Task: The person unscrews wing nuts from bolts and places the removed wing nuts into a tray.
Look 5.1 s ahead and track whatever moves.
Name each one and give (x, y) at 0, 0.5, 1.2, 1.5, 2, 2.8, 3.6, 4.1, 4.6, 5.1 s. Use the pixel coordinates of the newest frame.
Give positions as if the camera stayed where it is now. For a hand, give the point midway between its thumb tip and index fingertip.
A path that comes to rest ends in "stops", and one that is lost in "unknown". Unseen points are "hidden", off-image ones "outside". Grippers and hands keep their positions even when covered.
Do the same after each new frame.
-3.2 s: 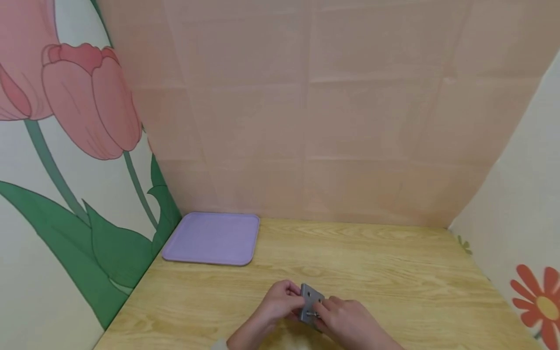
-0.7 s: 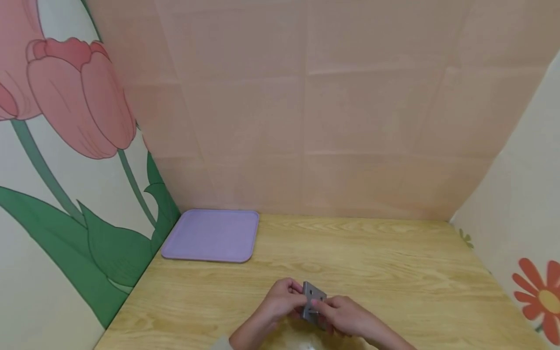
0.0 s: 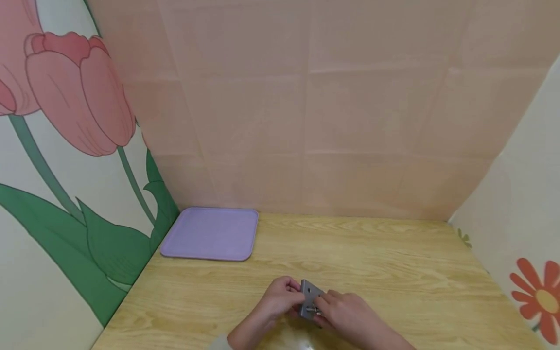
small silver wing nut: (315, 307) (313, 306) (318, 305) (317, 305) (316, 302) (316, 299) (316, 301) (315, 299) stops
right hand: (327, 315) (323, 311) (331, 309) (330, 310) (329, 313) (332, 301) (327, 312) (328, 305) (334, 290) (328, 304)

